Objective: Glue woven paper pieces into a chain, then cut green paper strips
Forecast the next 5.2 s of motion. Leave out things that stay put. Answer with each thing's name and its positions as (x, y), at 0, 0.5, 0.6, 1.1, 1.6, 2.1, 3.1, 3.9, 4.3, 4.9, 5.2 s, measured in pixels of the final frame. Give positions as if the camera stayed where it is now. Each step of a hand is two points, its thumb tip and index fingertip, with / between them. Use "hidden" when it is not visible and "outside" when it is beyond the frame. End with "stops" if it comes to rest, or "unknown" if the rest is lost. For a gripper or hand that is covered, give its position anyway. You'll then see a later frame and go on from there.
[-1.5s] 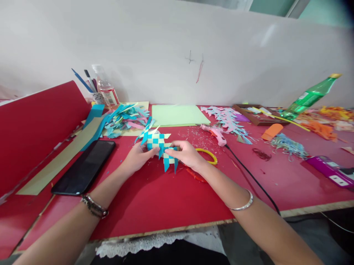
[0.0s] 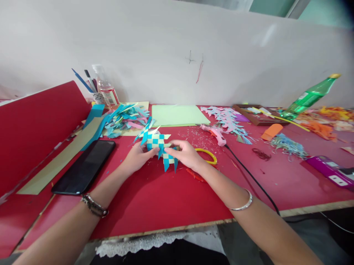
blue and yellow woven paper chain: (159, 144) (160, 144) (160, 144) (160, 144) (159, 143) (159, 143) (158, 144) (158, 144) (158, 141) (164, 165) (165, 169)
left hand: (161, 147)/(157, 149) (161, 147)/(156, 150) (160, 146)/(156, 152) (162, 149)/(157, 155) (162, 149)/(156, 154) (162, 149)/(158, 155) (162, 149)/(155, 156) (158, 147)/(154, 156) (156, 142)/(154, 151) (164, 165)/(161, 170) (163, 169)/(161, 171)

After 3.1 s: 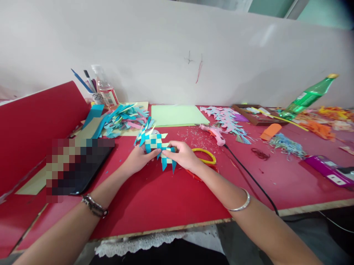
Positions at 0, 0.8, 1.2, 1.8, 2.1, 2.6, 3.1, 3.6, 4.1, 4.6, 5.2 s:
blue and yellow woven paper chain: (157, 144) (157, 144) (157, 141) (163, 165) (164, 169) (166, 158) (166, 154) (163, 161) (163, 164) (162, 161) (159, 156)
left hand: (161, 149)/(154, 156) (157, 147)/(153, 156) (155, 142)/(152, 151) (163, 165)/(160, 170) (162, 169)/(160, 171) (162, 152)/(157, 158) (143, 133)/(143, 145) (143, 134)/(144, 138) (140, 135)/(141, 139) (134, 133)/(136, 145) (153, 138)/(156, 141)
right hand: (162, 152)/(165, 154) (162, 152)/(164, 152) (164, 148)/(162, 149) (165, 147)/(164, 155) (165, 152)/(162, 151) (168, 144)/(167, 147) (170, 143)/(172, 147) (165, 149)/(162, 147) (164, 148)/(162, 147) (163, 147)/(161, 146) (157, 146)/(157, 146)

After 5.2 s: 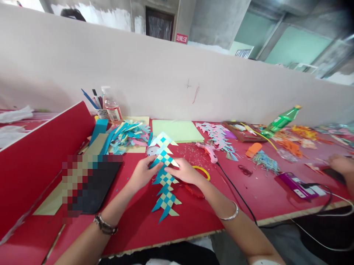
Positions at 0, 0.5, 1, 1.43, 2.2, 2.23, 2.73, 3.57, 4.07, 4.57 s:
blue and yellow woven paper chain: (165, 177) (149, 169) (139, 187) (159, 187) (165, 189) (165, 189) (165, 187) stops
scissors with yellow and red handles: (195, 183) (186, 176) (196, 183) (181, 141) (170, 140) stops
left hand: (163, 162)/(163, 164) (144, 161)/(145, 162) (132, 175)/(130, 173) (146, 184)/(136, 171) (144, 196)/(147, 177) (145, 197)/(148, 178) (150, 206)/(154, 188) (150, 153)/(149, 154) (150, 153)/(150, 154) (158, 154)/(157, 155)
right hand: (165, 169)/(164, 167) (195, 183)/(188, 174) (208, 194)/(201, 181) (185, 149)/(187, 145) (175, 163)/(173, 167) (176, 169)/(175, 174) (178, 195)/(172, 186) stops

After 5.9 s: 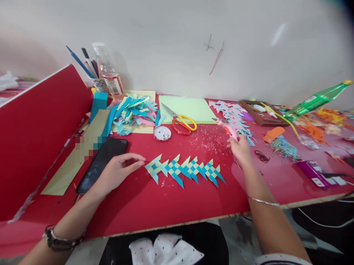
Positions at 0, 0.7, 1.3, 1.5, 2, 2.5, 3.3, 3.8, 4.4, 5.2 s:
pink hot glue gun: (229, 130) (183, 145) (171, 152) (171, 152) (171, 152) (171, 151) (179, 147) (194, 139) (214, 141) (214, 141)
small googly eye: (144, 160) (137, 154) (136, 156) (136, 155) (136, 156) (137, 156) hidden hidden hidden (169, 176)
left hand: (145, 162)/(144, 162) (136, 158)/(138, 153) (137, 160)/(137, 155) (136, 160)/(137, 155) (136, 159)/(137, 155) (137, 159)/(137, 155) (161, 185)/(164, 182) (162, 182)/(164, 181) (163, 175)/(166, 173) (169, 176)/(168, 173)
right hand: (231, 138)/(230, 137) (185, 161)/(193, 148) (176, 164)/(180, 152) (177, 164)/(180, 154) (178, 164)/(180, 155) (178, 164)/(181, 153) (181, 159)/(186, 156) (196, 149)/(200, 151) (193, 163)/(186, 159) (170, 178)/(164, 176)

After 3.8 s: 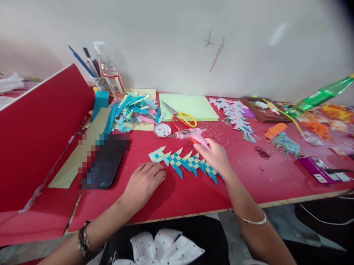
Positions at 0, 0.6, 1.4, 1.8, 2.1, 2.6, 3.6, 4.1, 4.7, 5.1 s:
pink hot glue gun: (194, 135) (214, 137) stops
small googly eye: hidden hidden (167, 169) (164, 172) (165, 171) (159, 154) hidden hidden (159, 158) (159, 158)
left hand: (162, 177)/(164, 176) (163, 169)/(165, 167) (169, 170)/(168, 167) (166, 172)/(164, 177) (162, 173)/(163, 173) (172, 187)/(165, 167) (170, 185)/(166, 169) stops
right hand: (195, 145)/(199, 147) (192, 158)/(185, 154) (169, 172)/(164, 169) (168, 174)/(161, 172) (168, 171)/(163, 170) (160, 154)/(158, 153) (161, 154)/(156, 155) (161, 156)/(157, 157) (170, 147)/(162, 146) (213, 141)/(207, 137)

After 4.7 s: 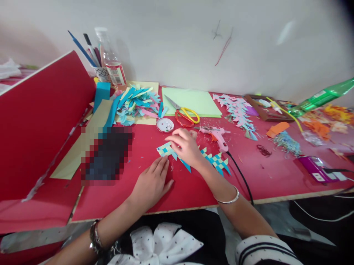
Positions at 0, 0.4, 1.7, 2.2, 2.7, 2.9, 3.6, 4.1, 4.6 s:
left hand: (171, 179)/(168, 161) (170, 180)/(168, 163) (167, 122)/(167, 123) (170, 123)/(171, 125) (170, 125)/(170, 126) (171, 125)/(171, 126) (165, 122)/(164, 122) (167, 122)/(163, 123) (164, 121)/(165, 122)
right hand: (173, 141)/(165, 141) (216, 137)/(211, 133) (220, 135)/(222, 143) (219, 135)/(222, 143) (217, 138)/(223, 143) stops

